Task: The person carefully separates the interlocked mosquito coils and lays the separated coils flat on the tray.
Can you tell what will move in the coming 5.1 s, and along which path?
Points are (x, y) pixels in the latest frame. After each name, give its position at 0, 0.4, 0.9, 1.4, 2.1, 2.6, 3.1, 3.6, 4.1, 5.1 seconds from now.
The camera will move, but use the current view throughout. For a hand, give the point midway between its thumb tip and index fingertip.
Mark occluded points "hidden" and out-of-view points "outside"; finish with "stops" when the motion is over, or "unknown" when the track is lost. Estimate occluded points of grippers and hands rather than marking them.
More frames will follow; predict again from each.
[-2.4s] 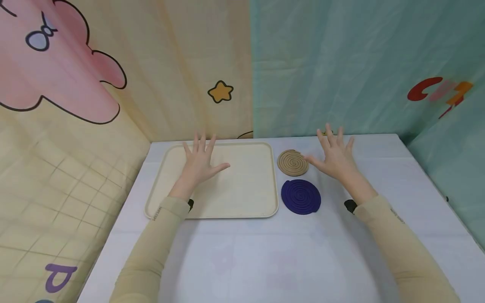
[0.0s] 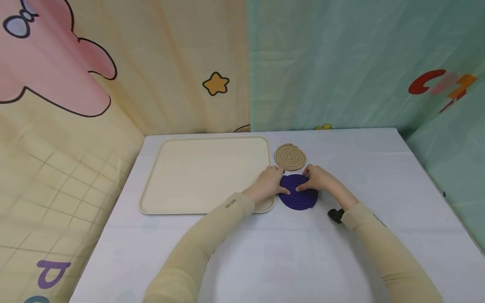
purple mosquito coil: (298, 192) (298, 192) (297, 182) (288, 166) (266, 163) (262, 174) (253, 163) (258, 178) (255, 177) (256, 181)
purple mosquito coil: (298, 192) (298, 192) (297, 182) (288, 166) (266, 163) (262, 174) (254, 163) (260, 178) (258, 177) (259, 182)
left hand: (286, 182) (285, 182) (286, 174) (277, 159) (260, 158) (258, 166) (249, 159) (257, 170) (253, 168) (255, 175)
right hand: (301, 183) (301, 181) (298, 173) (292, 158) (272, 160) (273, 158) (270, 171) (272, 169) (270, 172) (268, 172)

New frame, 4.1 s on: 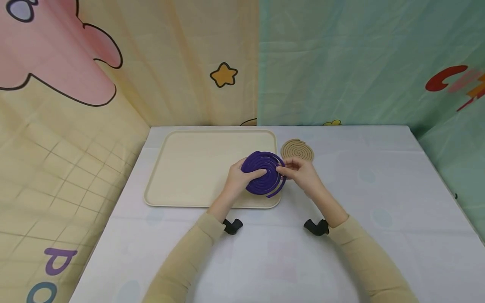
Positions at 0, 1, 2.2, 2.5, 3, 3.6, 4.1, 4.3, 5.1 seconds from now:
purple mosquito coil: (262, 173) (264, 177) (260, 175) (258, 174) (265, 184) (257, 171) (260, 185) (260, 188) (257, 178)
purple mosquito coil: (265, 173) (266, 179) (262, 176) (260, 174) (267, 183) (259, 170) (263, 184) (263, 187) (259, 179)
left hand: (260, 164) (262, 171) (257, 172) (254, 170) (264, 178) (252, 166) (253, 166) (254, 170) (246, 163)
right hand: (278, 168) (275, 169) (269, 169) (268, 169) (265, 171) (268, 172) (268, 182) (267, 184) (267, 175)

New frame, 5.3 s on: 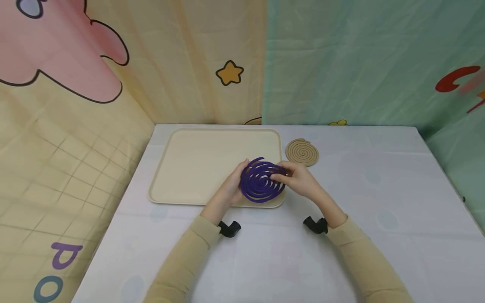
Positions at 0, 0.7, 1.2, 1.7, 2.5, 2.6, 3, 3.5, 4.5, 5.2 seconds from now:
purple mosquito coil: (261, 179) (258, 177) (258, 175) (257, 175) (237, 170) (232, 171) (222, 173) (219, 179) stops
purple mosquito coil: (264, 180) (261, 177) (261, 174) (263, 172) (273, 165) (273, 166) (269, 172) (264, 176) (259, 180) (260, 182)
left hand: (252, 164) (247, 158) (245, 158) (244, 159) (220, 159) (217, 159) (210, 162) (207, 168) (215, 180) (214, 177)
right hand: (271, 177) (268, 172) (267, 168) (268, 167) (279, 160) (279, 161) (273, 168) (267, 171) (266, 178) (267, 176)

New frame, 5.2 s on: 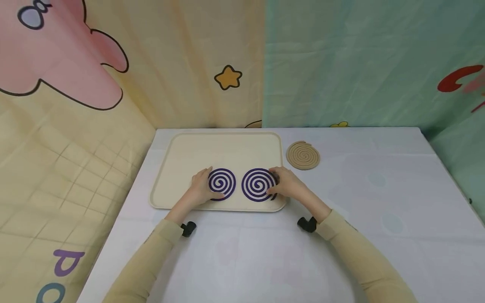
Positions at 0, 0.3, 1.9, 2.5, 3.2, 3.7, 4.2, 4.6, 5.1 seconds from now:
tan mosquito coil: (303, 155) (303, 155) (307, 160) (291, 148) (273, 156) (268, 157) (265, 167) (259, 162) (264, 174)
tan mosquito coil: (303, 155) (303, 155) (307, 160) (291, 148) (273, 156) (268, 157) (266, 167) (261, 161) (266, 173)
left hand: (215, 181) (216, 165) (298, 147) (283, 138) (265, 144) (261, 152) (261, 161) (256, 157) (264, 168)
right hand: (267, 180) (275, 169) (320, 156) (307, 151) (280, 165) (276, 163) (281, 158) (276, 168) (278, 166)

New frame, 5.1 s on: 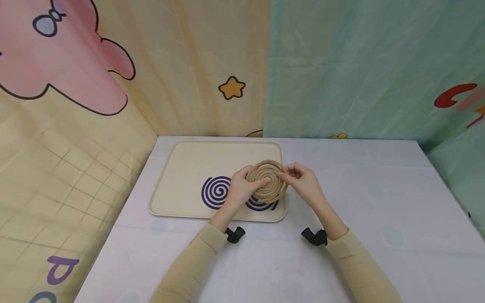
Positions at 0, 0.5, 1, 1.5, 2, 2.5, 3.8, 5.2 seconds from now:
tan mosquito coil: (265, 182) (261, 179) (262, 188) (262, 184) (260, 182) (263, 190) (257, 197) (256, 199)
tan mosquito coil: (268, 181) (263, 178) (265, 188) (264, 184) (262, 182) (265, 189) (260, 196) (259, 198)
left hand: (265, 176) (259, 171) (264, 182) (259, 177) (257, 178) (262, 187) (254, 177) (248, 181)
right hand: (279, 174) (275, 176) (271, 179) (272, 176) (270, 179) (267, 179) (265, 195) (267, 196)

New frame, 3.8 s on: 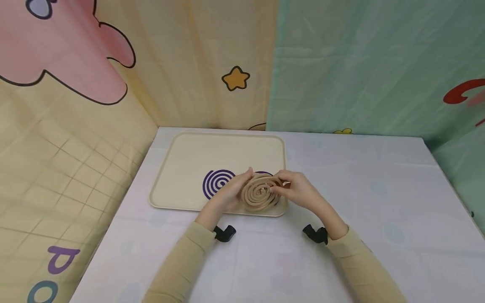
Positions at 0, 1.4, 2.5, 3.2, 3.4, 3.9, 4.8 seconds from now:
tan mosquito coil: (260, 193) (259, 194) (260, 192) (258, 185) (256, 182) (238, 169) (225, 155)
tan mosquito coil: (263, 192) (262, 193) (263, 190) (262, 182) (263, 179) (274, 162) (268, 155)
left hand: (258, 173) (252, 176) (254, 174) (245, 172) (240, 169) (224, 161) (212, 146)
right hand: (269, 190) (271, 191) (270, 187) (271, 182) (274, 179) (282, 161) (275, 152)

